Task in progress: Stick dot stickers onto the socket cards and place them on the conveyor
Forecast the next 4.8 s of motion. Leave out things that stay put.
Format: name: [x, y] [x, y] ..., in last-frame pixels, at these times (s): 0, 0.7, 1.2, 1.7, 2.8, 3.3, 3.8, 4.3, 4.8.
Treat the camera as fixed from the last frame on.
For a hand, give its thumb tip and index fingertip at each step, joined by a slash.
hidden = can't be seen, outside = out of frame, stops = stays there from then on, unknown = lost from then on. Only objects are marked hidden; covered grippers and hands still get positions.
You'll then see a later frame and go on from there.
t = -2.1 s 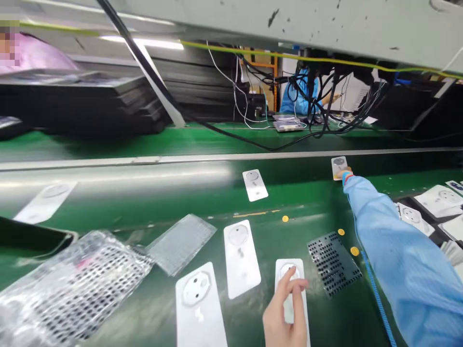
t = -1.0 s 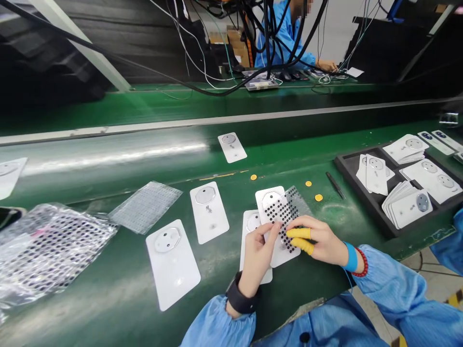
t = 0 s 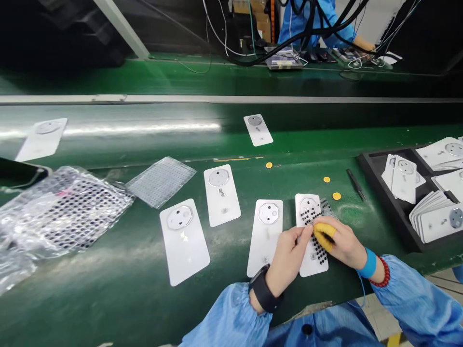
white socket card: [311, 234] [294, 235] [289, 243] [298, 232] [304, 227] [300, 226] [298, 229] [306, 243] [300, 250]
clear sheet of black dot stickers: [318, 227] [321, 217] [323, 208] [323, 208] [311, 221] [313, 223] [310, 220] [321, 221] [319, 206]
left hand: [309, 225]/[312, 238] [297, 234]/[294, 219] [295, 236]/[291, 220] [294, 240]/[295, 225] [300, 227]/[302, 227] [301, 230]/[305, 228] [298, 226]/[302, 229] [304, 237]/[291, 219] [303, 248]/[303, 244]
right hand: [319, 234]/[311, 231] [304, 221]/[297, 218] [310, 236]/[297, 235] [299, 225]/[307, 192] [310, 243]/[304, 234] [308, 234]/[299, 230] [307, 232]/[297, 232] [314, 212]/[309, 212] [311, 225]/[299, 226]

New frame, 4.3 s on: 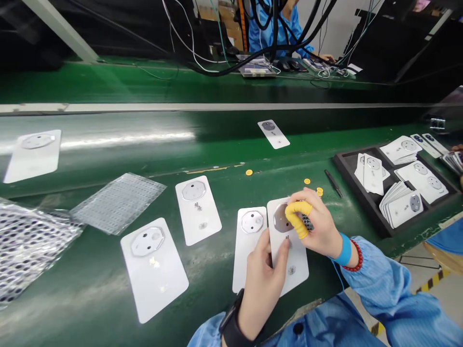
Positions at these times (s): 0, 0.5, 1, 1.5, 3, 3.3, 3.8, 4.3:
white socket card: [288, 246] [298, 260] [297, 256] [297, 230] [385, 180] stops
clear sheet of black dot stickers: [307, 222] [306, 211] stops
left hand: [289, 241]/[276, 224] [289, 251]/[288, 247] [293, 251]/[293, 245] [295, 239]/[280, 220] [306, 239]/[301, 231] [307, 247]/[308, 245] [311, 252]/[316, 250] [299, 255]/[308, 254]
right hand: [297, 215]/[291, 215] [294, 227]/[282, 230] [301, 225]/[300, 200] [316, 199]/[321, 180] [309, 246]/[309, 242] [308, 250]/[312, 244] [312, 256]/[312, 242] [307, 263]/[311, 257]

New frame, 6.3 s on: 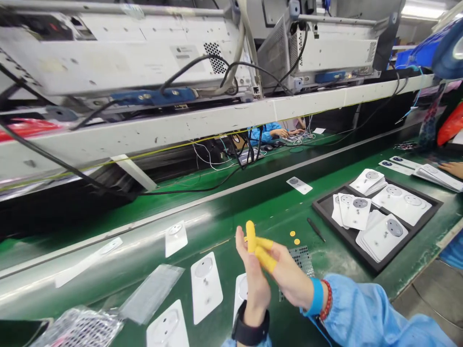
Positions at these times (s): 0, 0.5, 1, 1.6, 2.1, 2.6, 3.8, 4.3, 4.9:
white socket card: [299, 185] [308, 183] [307, 178] [254, 273] [273, 293] [277, 304] [294, 308] [293, 304] [294, 313]
clear sheet of black dot stickers: [298, 266] [298, 266] [298, 266] [292, 275] [285, 278] [275, 278] [277, 285] [272, 281] [274, 307]
left hand: [250, 252]/[242, 231] [197, 263]/[194, 255] [219, 265]/[228, 260] [215, 274]/[255, 263] [264, 280]/[266, 272] [268, 287]/[267, 281] [273, 288]/[270, 280] [271, 284]/[268, 277] [251, 291]/[256, 288]
right hand: [247, 258]/[239, 249] [271, 176]/[268, 179] [268, 184]/[270, 184] [271, 275]/[275, 277] [293, 280]/[281, 279] [272, 283]/[265, 281] [285, 283]/[276, 289] [285, 278]/[277, 284] [259, 276]/[253, 279]

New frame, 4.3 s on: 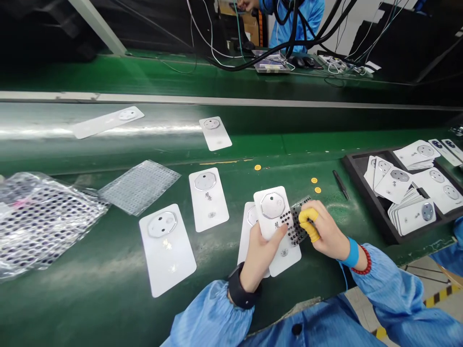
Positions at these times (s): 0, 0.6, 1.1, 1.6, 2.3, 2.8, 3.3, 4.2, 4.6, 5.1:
white socket card: [277, 230] [274, 235] [277, 246] [271, 249] [275, 250] [278, 248] [277, 245] [261, 234] [284, 252] [286, 242]
clear sheet of black dot stickers: [295, 223] [301, 252] [301, 252] [301, 252] [301, 252] hidden hidden [309, 244] [299, 233] [298, 218]
left hand: [291, 223]/[282, 214] [268, 223]/[269, 220] [265, 234]/[271, 231] [264, 229]/[267, 251] [264, 230]/[270, 254] [270, 238]/[263, 272] [268, 237]/[264, 270] [261, 213]/[261, 206] [294, 226]/[295, 231] [284, 223]/[285, 233]
right hand: [307, 223]/[300, 226] [282, 213]/[276, 215] [287, 225]/[275, 227] [287, 240]/[275, 241] [288, 232]/[274, 228] [276, 236]/[272, 213] [277, 232]/[276, 206] [317, 242]/[311, 234] [300, 213]/[298, 195] [290, 223]/[284, 222]

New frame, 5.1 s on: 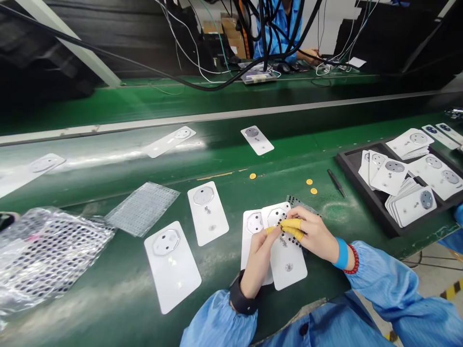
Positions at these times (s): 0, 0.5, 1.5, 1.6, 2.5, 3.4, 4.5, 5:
white socket card: [285, 246] [287, 247] [269, 246] [274, 255] [275, 262] [274, 265] [410, 162] [386, 175]
white socket card: [257, 140] [257, 140] [257, 140] [257, 140] [257, 140] [257, 140] [257, 140] [303, 123]
clear sheet of black dot stickers: [298, 220] [302, 220] [301, 209] [306, 211] stops
left hand: [281, 227]/[284, 237] [287, 227]/[284, 242] [269, 229]/[260, 215] [276, 235]/[273, 227] [275, 245]/[280, 246] [272, 255]/[277, 254] unknown
right hand: [287, 227]/[281, 227] [290, 227]/[286, 231] [292, 215]/[288, 216] [278, 228]/[271, 229] [286, 252]/[271, 240] [283, 256]/[268, 247] [388, 158]/[393, 155] [300, 142]/[306, 135]

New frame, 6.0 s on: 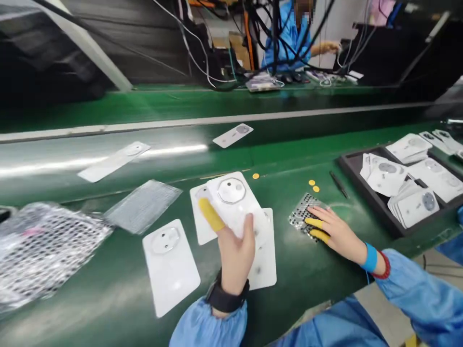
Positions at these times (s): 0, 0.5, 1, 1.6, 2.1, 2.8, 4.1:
white socket card: [237, 209] [275, 246] [277, 244] [275, 242] [278, 243] [251, 230] [279, 257]
clear sheet of black dot stickers: [307, 215] [298, 232] [287, 225] [284, 225] [286, 227] [281, 217] hidden
left hand: [247, 219]/[222, 205] [289, 237]/[288, 239] [281, 233]/[288, 237] [281, 232]/[284, 249] [287, 231]/[287, 239] [249, 223]/[233, 214] [273, 245]/[274, 247]
right hand: [304, 238]/[298, 226] [311, 246]/[298, 240] [292, 237]/[278, 236] [289, 237]/[279, 236] [286, 236]/[282, 235] [299, 215]/[294, 217] [271, 232]/[281, 198]

